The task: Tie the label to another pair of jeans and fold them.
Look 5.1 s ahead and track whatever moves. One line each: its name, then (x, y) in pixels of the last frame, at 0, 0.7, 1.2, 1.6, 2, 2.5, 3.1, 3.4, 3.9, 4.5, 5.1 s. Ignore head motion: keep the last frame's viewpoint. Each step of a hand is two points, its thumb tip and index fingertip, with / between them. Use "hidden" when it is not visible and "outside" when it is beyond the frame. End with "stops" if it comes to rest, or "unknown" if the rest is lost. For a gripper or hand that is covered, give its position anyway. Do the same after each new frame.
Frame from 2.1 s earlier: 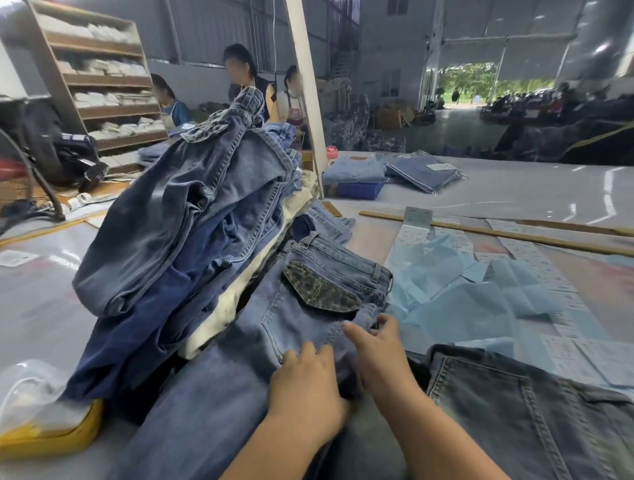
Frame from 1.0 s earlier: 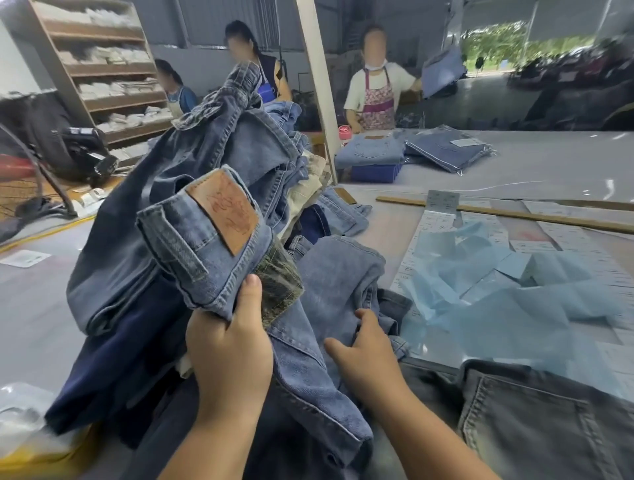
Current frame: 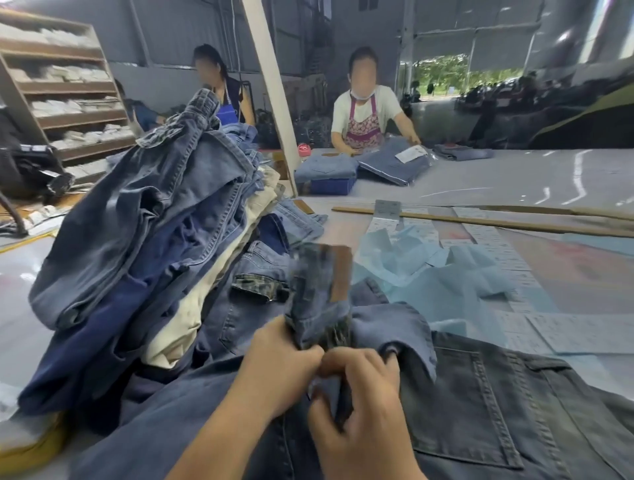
blue jeans with camouflage pocket flap: (332, 346) (371, 353) (368, 402) (403, 401) (472, 423) (435, 439) (435, 443) (442, 445) (450, 431) (504, 418) (504, 418)
left hand: (316, 353)/(313, 351) (366, 380)/(356, 360) (342, 455)/(348, 437) (406, 459)/(417, 407) (448, 353)/(436, 368) outside outside/(630, 449) outside outside outside outside
right hand: (320, 397)/(322, 370) (406, 367)/(428, 349) (402, 350)/(413, 340) (474, 358)/(494, 339) (572, 415)/(610, 383) outside outside outside outside outside outside

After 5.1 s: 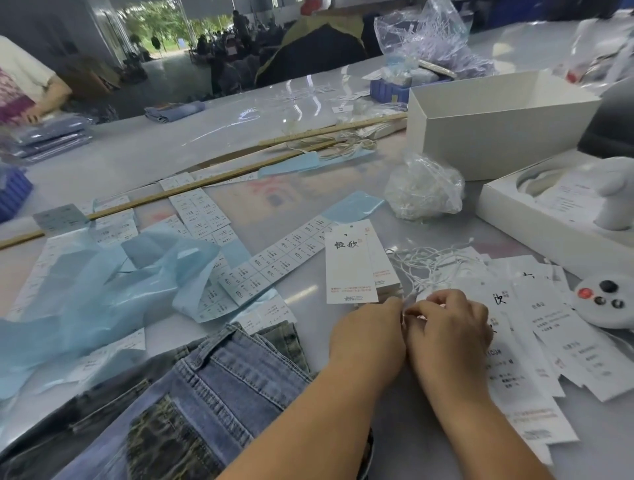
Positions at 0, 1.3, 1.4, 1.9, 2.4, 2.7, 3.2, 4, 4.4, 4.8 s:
blue jeans with camouflage pocket flap: (198, 426) (198, 426) (198, 426) (198, 426) outside outside outside outside outside outside
white tag string loop: (405, 315) (395, 306) (389, 309) (410, 335) stops
left hand: (399, 314)/(399, 313) (388, 291)/(391, 302) (381, 288)/(385, 302) (320, 295)/(317, 300) (230, 364)/(206, 404) (214, 423)/(183, 404) outside (219, 443)/(208, 458) outside/(196, 476) outside
right hand: (412, 322)/(409, 319) (406, 297)/(398, 298) (399, 302)/(388, 301) (405, 316)/(406, 292) (271, 417)/(277, 422) outside (247, 419)/(247, 405) (236, 426)/(189, 425) (225, 419)/(201, 407) (181, 444)/(226, 450)

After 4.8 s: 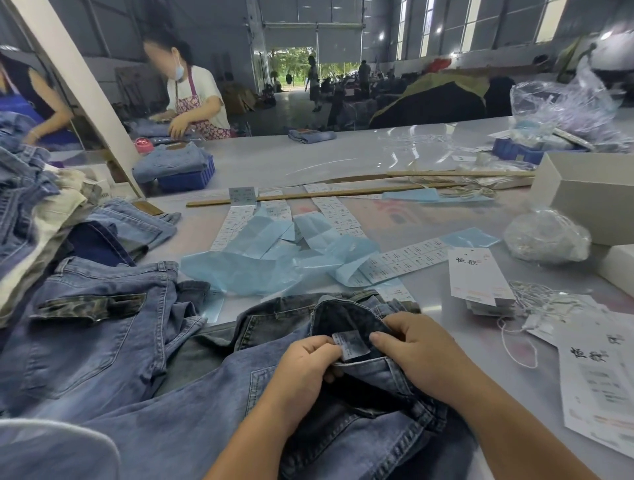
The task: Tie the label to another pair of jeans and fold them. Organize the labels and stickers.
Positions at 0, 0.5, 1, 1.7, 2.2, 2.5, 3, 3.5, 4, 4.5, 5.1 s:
blue jeans with camouflage pocket flap: (253, 406) (248, 408) (247, 411) (341, 375) (365, 298) stops
sticker strip with light blue backing: (277, 270) (277, 270) (277, 270) (277, 270) (277, 270) (289, 269) (280, 262) (295, 247) (302, 248) (296, 253) (291, 248)
left hand: (344, 347)/(347, 364) (348, 341)/(350, 365) (343, 345)/(352, 362) (379, 299)/(379, 307) (349, 272)/(347, 269) (354, 274)/(339, 263) (321, 249)/(319, 244) (332, 248)/(331, 233) (345, 246)/(353, 229) (343, 252)/(352, 231) (314, 247)/(307, 240)
right hand: (367, 332)/(390, 348) (348, 347)/(378, 346) (358, 336)/(381, 340) (390, 254)/(383, 253) (378, 284)/(374, 276) (374, 282)/(369, 268) (379, 284)/(369, 272) (362, 273)/(360, 267) (355, 256)/(354, 272) (357, 272)/(358, 278) (376, 255)/(375, 260)

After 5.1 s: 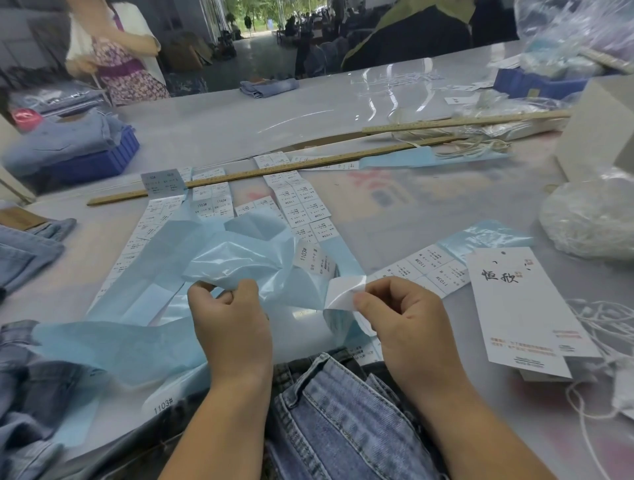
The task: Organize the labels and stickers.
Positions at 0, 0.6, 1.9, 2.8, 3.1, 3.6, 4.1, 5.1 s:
sticker strip with light blue backing: (213, 282) (207, 324) stops
small white size sticker: (344, 293) (367, 256) (571, 305) (520, 293) (513, 297) (510, 308) (509, 309) (502, 309)
left hand: (245, 285)/(231, 274) (252, 271)/(214, 261) (573, 297)/(573, 310) (499, 297)/(517, 307) (489, 301)/(505, 317) (482, 305)/(484, 315) (485, 309)/(479, 318) (485, 315)/(484, 325)
right hand: (351, 295)/(351, 307) (379, 269)/(379, 277) (594, 309)/(592, 257) (538, 293)/(559, 272) (534, 297)/(524, 279) (539, 305)/(523, 288) (539, 307)/(525, 291) (509, 319)/(511, 307)

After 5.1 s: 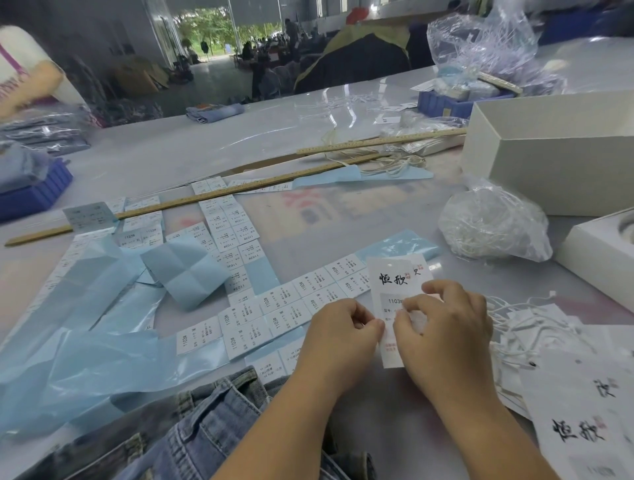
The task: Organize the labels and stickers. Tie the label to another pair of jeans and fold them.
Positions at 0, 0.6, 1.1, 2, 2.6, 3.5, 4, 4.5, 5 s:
small white size sticker: (393, 313) (393, 302) (401, 307) (388, 304) (375, 282) outside outside outside outside
white hang tag with black calligraphy: (394, 313) (394, 302) (401, 306) (394, 298) (380, 282) outside outside outside hidden
white tag string loop: (464, 436) (464, 436) (464, 436) (464, 436) (464, 436) (491, 451) (464, 388) (430, 476) outside
left hand: (379, 320)/(375, 330) (368, 304)/(369, 325) (385, 311)/(379, 331) (366, 306)/(364, 324) (355, 290)/(359, 307) (466, 474)/(476, 422) (461, 429)/(464, 415) (425, 461)/outside outside
right hand: (401, 321)/(403, 310) (397, 314)/(416, 286) (408, 306)/(419, 292) (437, 288)/(437, 302) (443, 271)/(431, 290) (584, 422)/(572, 421) (549, 467)/(532, 470) outside outside

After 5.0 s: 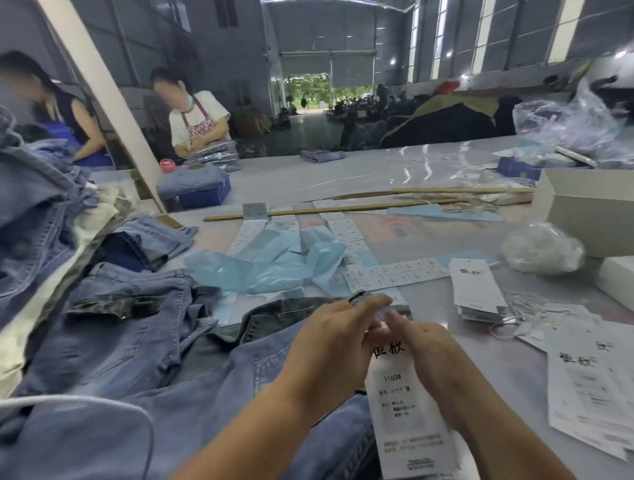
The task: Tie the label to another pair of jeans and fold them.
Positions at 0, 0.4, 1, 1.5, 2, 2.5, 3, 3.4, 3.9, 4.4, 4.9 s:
small white size sticker: (398, 398) (385, 399) (387, 405) (364, 416) (360, 427) (358, 430) (356, 422) (356, 422) (359, 425) (362, 424) (376, 433)
white hang tag with black calligraphy: (401, 406) (390, 406) (390, 408) (368, 418) (365, 434) (363, 440) (360, 427) (359, 424) (362, 426) (362, 421) (375, 429)
white tag string loop: (381, 319) (366, 333) (370, 347) (385, 354) (386, 361) (381, 351) (379, 361) (357, 353) (366, 365) (371, 352) (402, 366)
left hand: (381, 324)/(390, 295) (366, 347)/(370, 317) (365, 339)/(369, 343) (337, 361)/(342, 354) (389, 380)/(393, 360) (383, 382)/(388, 369) (366, 346)/(376, 345) (355, 348)/(357, 347) (361, 392)/(337, 369) (369, 358)/(369, 354) (387, 363)/(390, 360)
right hand: (380, 309)/(365, 345) (365, 338)/(357, 353) (379, 343)/(373, 353) (392, 336)/(381, 331) (383, 327)/(377, 330) (385, 326)/(383, 325) (359, 367)/(348, 319) (356, 358)/(342, 344) (367, 364)/(352, 357) (372, 360)/(367, 361) (391, 369)/(388, 369)

